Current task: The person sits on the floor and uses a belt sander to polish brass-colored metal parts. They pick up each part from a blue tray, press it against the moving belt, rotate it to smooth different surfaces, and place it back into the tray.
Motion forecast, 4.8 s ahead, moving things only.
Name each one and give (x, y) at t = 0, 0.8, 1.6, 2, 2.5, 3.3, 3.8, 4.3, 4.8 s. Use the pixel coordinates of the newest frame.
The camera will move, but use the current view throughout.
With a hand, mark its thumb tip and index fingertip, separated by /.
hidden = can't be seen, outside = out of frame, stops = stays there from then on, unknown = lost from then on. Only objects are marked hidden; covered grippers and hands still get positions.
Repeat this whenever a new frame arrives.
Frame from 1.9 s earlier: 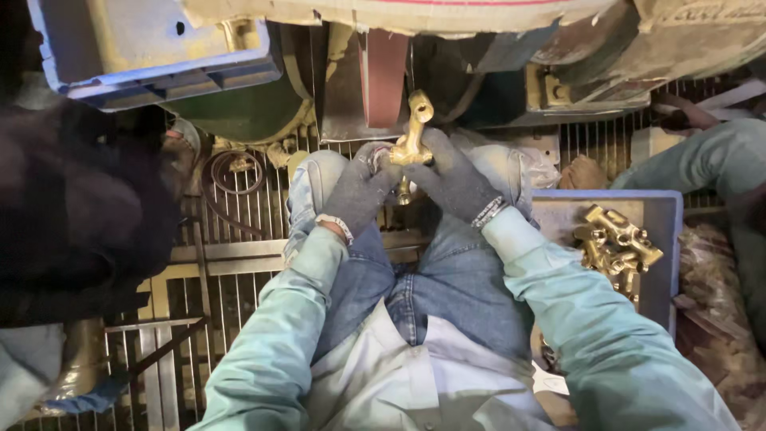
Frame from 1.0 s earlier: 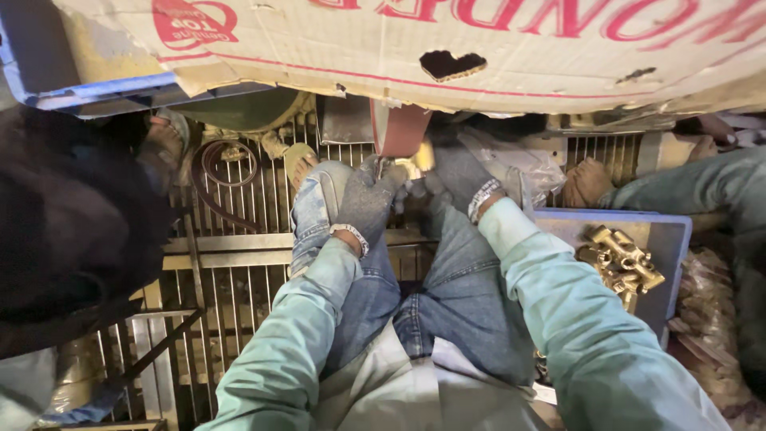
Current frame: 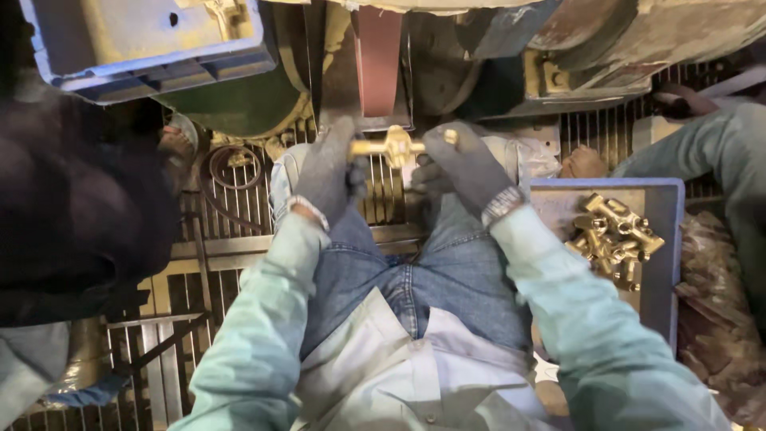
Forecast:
brass cross-shaped faucet body: (399, 146) (375, 140) (384, 145) (386, 148) (382, 146) (378, 143) (202, 50) (165, 34) (165, 34)
left hand: (345, 124)/(355, 144) (330, 113)/(335, 126) (336, 127)/(345, 139) (340, 125)/(345, 138) (336, 119)/(342, 133) (333, 123)/(342, 131) (178, 103)/(182, 103) (359, 152)/(366, 153) (373, 164)/(383, 180)
right hand: (433, 140)/(430, 144) (408, 153)/(401, 130) (411, 130)/(415, 139) (412, 133)/(414, 147) (415, 144)/(415, 145) (408, 135)/(408, 138) (635, 259)/(658, 258) (566, 249)/(597, 221) (582, 241)/(583, 235)

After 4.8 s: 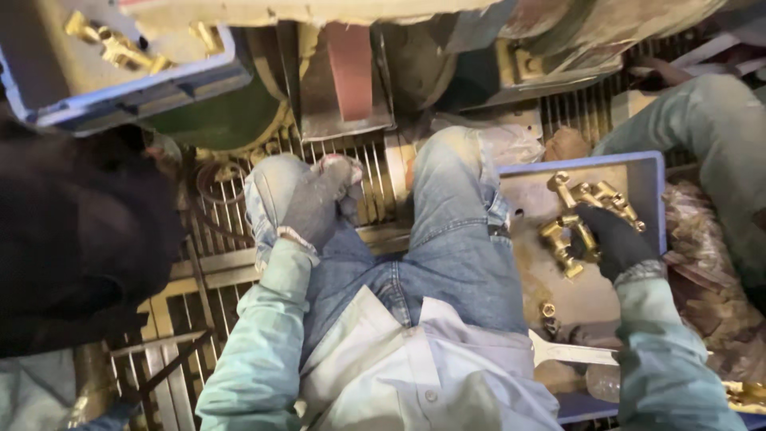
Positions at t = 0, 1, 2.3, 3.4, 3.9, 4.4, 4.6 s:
brass cross-shaped faucet body: (578, 219) (372, 137) (381, 133) (330, 146) (337, 161) (370, 147) (371, 146)
left hand: (345, 166)/(357, 181) (315, 123)/(339, 149) (386, 146)/(382, 145) (318, 137)/(305, 135) (292, 162)/(300, 160) (364, 164)/(348, 149) (354, 151)/(345, 136)
right hand: (561, 220)/(563, 214) (422, 122)/(409, 123) (391, 127)/(404, 115) (343, 167)/(356, 163) (387, 142)/(375, 159) (405, 136)/(405, 141) (404, 132)/(405, 143)

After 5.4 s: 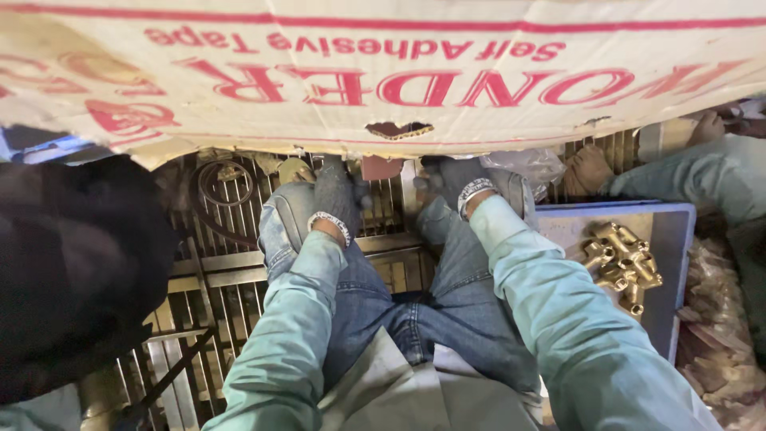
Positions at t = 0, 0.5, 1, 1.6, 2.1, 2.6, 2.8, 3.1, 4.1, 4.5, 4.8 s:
brass cross-shaped faucet body: (407, 177) (413, 174) (374, 174) (363, 165) (363, 162) (363, 167) (362, 197) (430, 237) (401, 170) (402, 163) (402, 162)
left hand: (352, 191)/(351, 185) (347, 175)/(337, 148) (321, 192)/(321, 180) (317, 158)/(319, 157) (317, 147)/(331, 172) (307, 152)/(318, 157) (288, 175)/(315, 176) (361, 240)/(380, 233) (385, 183)/(363, 161) (353, 163)/(360, 152) (361, 175)/(362, 173)
right hand: (432, 158)/(429, 155) (461, 172)/(450, 162) (434, 158)/(418, 163) (399, 178)/(393, 175) (410, 189)/(409, 187) (411, 158)/(401, 166) (415, 200)/(415, 184) (420, 280)/(419, 255) (440, 169)/(436, 168) (441, 174)/(435, 156) (430, 180)/(426, 157)

